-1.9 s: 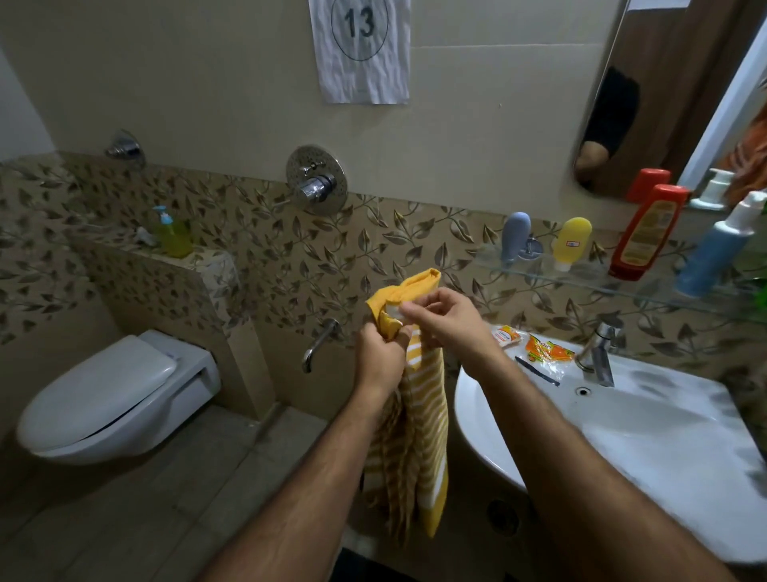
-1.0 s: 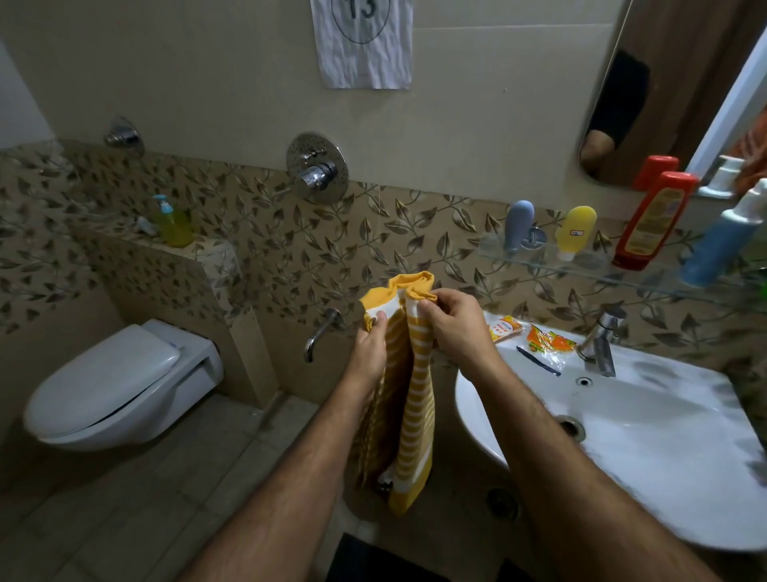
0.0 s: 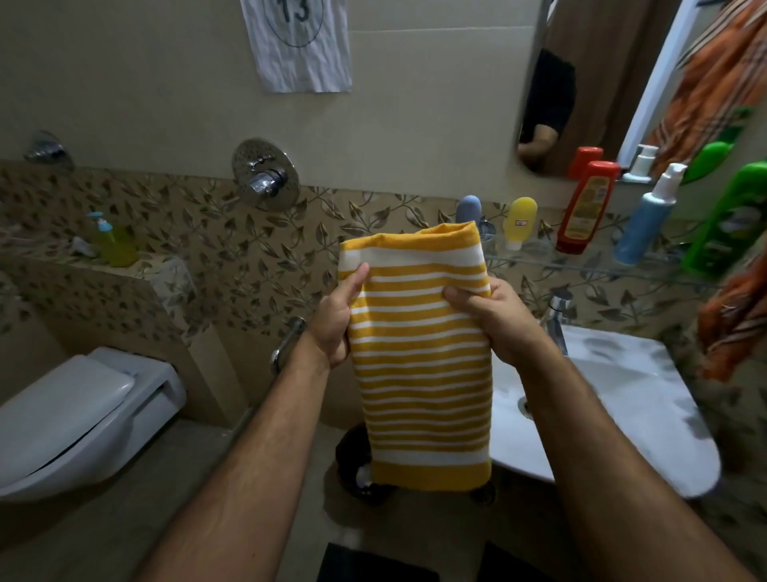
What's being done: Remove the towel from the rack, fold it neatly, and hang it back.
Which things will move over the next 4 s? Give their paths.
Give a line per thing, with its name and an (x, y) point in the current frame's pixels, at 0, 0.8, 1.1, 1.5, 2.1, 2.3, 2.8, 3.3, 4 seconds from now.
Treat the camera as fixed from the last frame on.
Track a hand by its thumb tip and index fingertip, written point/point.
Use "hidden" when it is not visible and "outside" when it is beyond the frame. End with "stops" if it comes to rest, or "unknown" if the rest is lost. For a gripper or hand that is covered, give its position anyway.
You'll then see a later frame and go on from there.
yellow and white striped towel: (421, 358) (543, 287) (608, 266) (690, 239) (751, 195) outside outside hidden hidden
left hand: (367, 265)/(391, 274) (537, 226)/(519, 219) (599, 200)/(581, 197) (684, 168)/(675, 160) (762, 114)/outside outside outside unknown
right hand: (448, 294)/(439, 285) (592, 246)/(583, 231) (661, 216)/(655, 201) (762, 181)/(763, 169) outside outside outside unknown

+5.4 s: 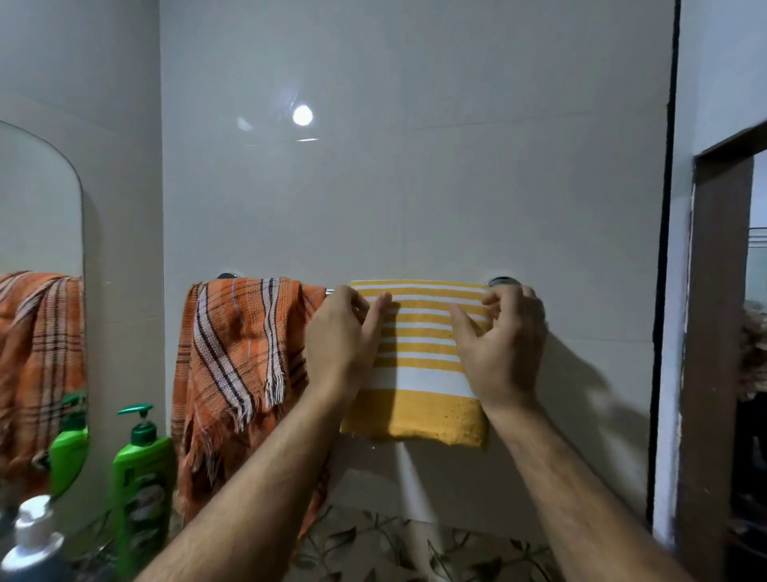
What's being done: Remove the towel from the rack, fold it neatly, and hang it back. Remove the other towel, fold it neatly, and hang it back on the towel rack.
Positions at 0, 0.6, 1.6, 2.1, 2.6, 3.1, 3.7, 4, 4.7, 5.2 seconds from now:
yellow and white striped towel: (417, 358) (435, 357) (442, 354) (442, 354) (442, 354) (442, 354) (442, 354) (442, 354) hidden hidden
orange plaid towel: (242, 378) (242, 378) (259, 454) (271, 473) (247, 545) outside outside hidden hidden hidden
left hand: (384, 292)/(363, 307) (407, 318)/(373, 321) (254, 325)/(266, 342) (180, 288)/(213, 345) (248, 331)/(284, 341) (283, 336)/(317, 367) unknown
right hand: (454, 306)/(485, 304) (457, 313)/(483, 330) (288, 281)/(285, 327) (267, 338)/(272, 344) (250, 544)/(210, 514) (431, 367)/(314, 403) unknown

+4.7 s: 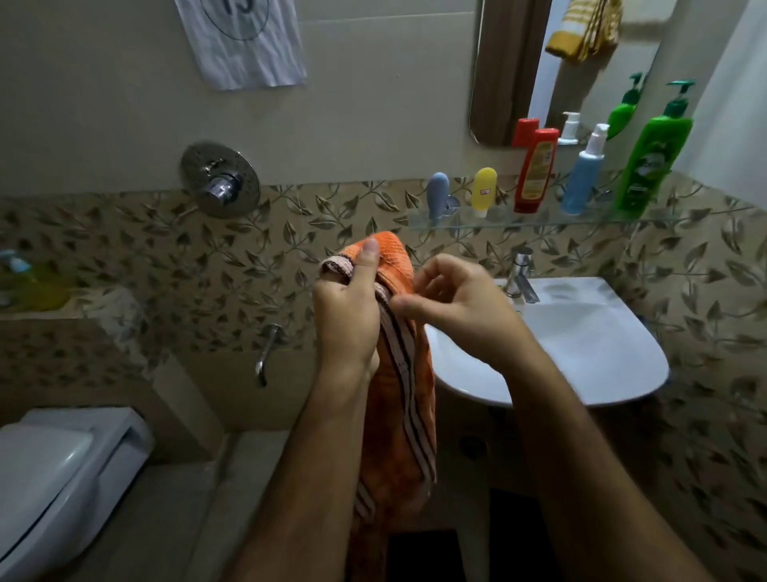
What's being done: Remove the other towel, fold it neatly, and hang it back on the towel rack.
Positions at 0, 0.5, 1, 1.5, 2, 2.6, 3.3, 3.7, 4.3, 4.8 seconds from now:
orange plaid towel: (395, 396) (467, 320) (500, 319) (459, 330) (438, 344) (436, 378) (463, 396) (499, 377) (481, 362) (442, 400)
left hand: (371, 239)/(387, 263) (395, 186)/(397, 192) (411, 232)/(420, 236) (405, 235)/(422, 232) (398, 305)/(398, 311) (359, 306)/(350, 309) (438, 333)/(420, 336) (453, 303)/(459, 315) (437, 322)/(435, 330) (410, 327)/(406, 327)
right hand: (389, 304)/(415, 296) (449, 266)/(448, 260) (452, 265)/(437, 240) (430, 223)/(427, 221) (408, 202)/(405, 222) (450, 293)/(464, 281) (455, 313)/(467, 320) (470, 328)/(462, 304) (444, 275)/(455, 286) (398, 337)/(417, 329)

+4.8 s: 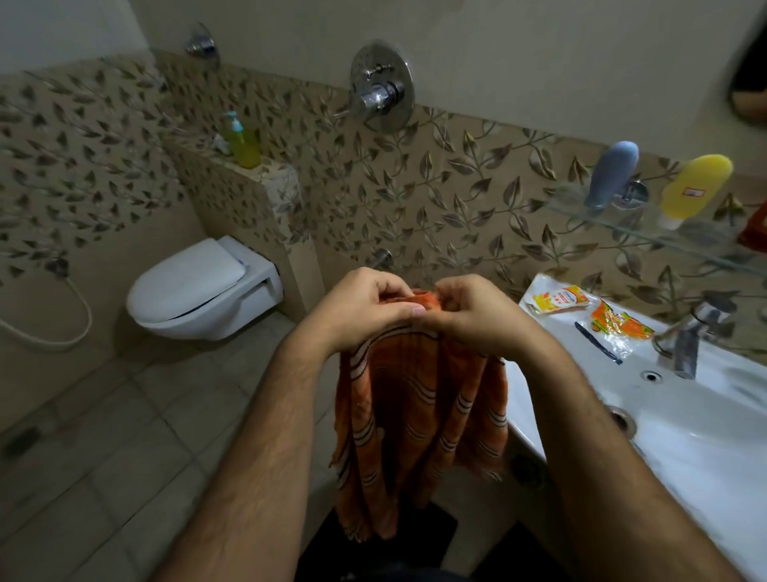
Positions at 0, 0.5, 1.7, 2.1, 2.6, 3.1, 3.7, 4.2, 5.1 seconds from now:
orange plaid towel: (413, 408) (389, 373) (381, 403) (391, 409) (408, 392) (410, 372) (417, 379) (408, 387) (428, 400)
left hand: (426, 314)/(420, 312) (336, 303)/(344, 294) (363, 296)/(362, 303) (399, 299)/(397, 299) (428, 270)/(429, 279) (396, 271)/(395, 276) (398, 284)/(392, 285) (409, 294)/(408, 292) (414, 317)/(406, 315)
right hand: (411, 318)/(438, 321) (425, 234)/(435, 258) (413, 274)/(430, 287) (394, 307)/(413, 315) (403, 311)/(403, 291) (445, 248)/(456, 259) (445, 260)/(466, 281) (407, 300)/(427, 305) (412, 317)/(431, 329)

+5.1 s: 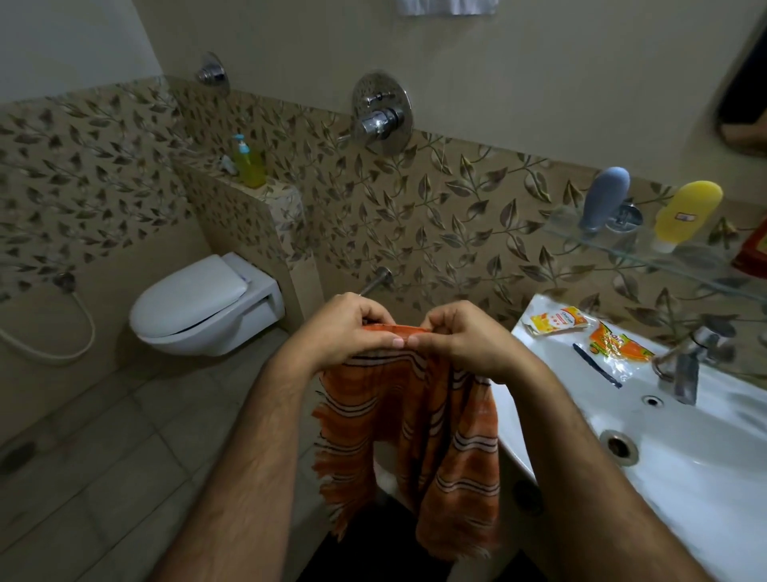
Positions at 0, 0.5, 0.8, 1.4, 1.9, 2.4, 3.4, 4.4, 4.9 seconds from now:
orange plaid towel: (419, 426) (432, 428) (442, 438) (438, 457) (418, 433) (404, 426) (403, 432) (469, 456) (473, 461)
left hand: (406, 341)/(399, 339) (382, 318)/(378, 320) (388, 316)/(384, 332) (447, 358)/(438, 366) (412, 328)/(416, 333) (381, 333)/(387, 319) (402, 326)/(406, 300) (445, 322)/(452, 322) (454, 333)/(465, 336)
right hand: (404, 341)/(424, 353) (437, 325)/(451, 342) (449, 308)/(454, 316) (425, 309)/(431, 311) (418, 360)/(441, 367) (422, 322)/(438, 337) (434, 345)/(448, 351) (495, 365)/(479, 349) (464, 347)/(479, 364)

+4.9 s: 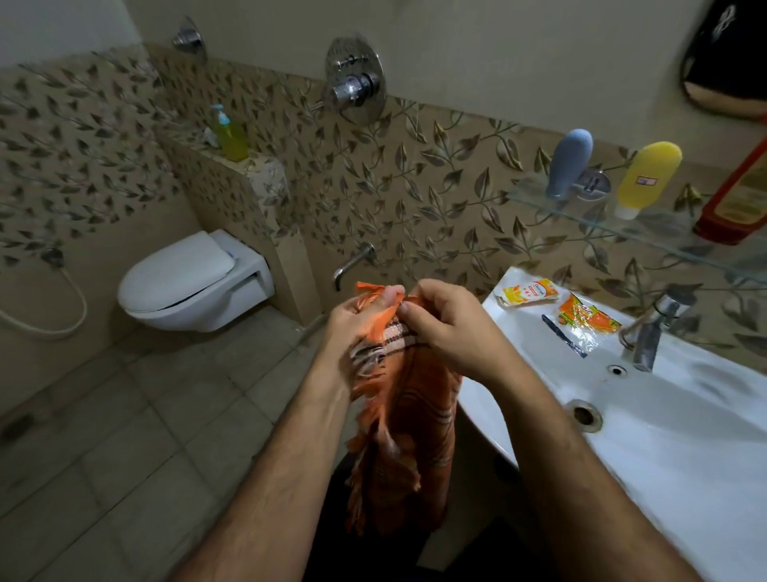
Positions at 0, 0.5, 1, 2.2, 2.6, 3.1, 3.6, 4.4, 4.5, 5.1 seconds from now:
orange plaid towel: (405, 414) (360, 405) (309, 401) (323, 380) (337, 360) (338, 356) (326, 361) (320, 360) (322, 362) (330, 363)
left hand: (397, 293)/(406, 296) (369, 312)/(371, 313) (327, 297)/(351, 315) (339, 258)/(346, 264) (354, 244)/(358, 251) (344, 230)/(349, 237) (336, 232)/(341, 238) (339, 245)/(347, 248) (336, 249)/(343, 252) (305, 216)/(311, 224)
right hand: (400, 305)/(415, 322) (370, 291)/(379, 303) (346, 312)/(352, 318) (331, 330)/(330, 318) (351, 317)/(340, 318) (348, 320)/(347, 316) (335, 334)/(359, 313) (353, 311)/(352, 300) (364, 310)/(357, 305) (346, 333)/(339, 333)

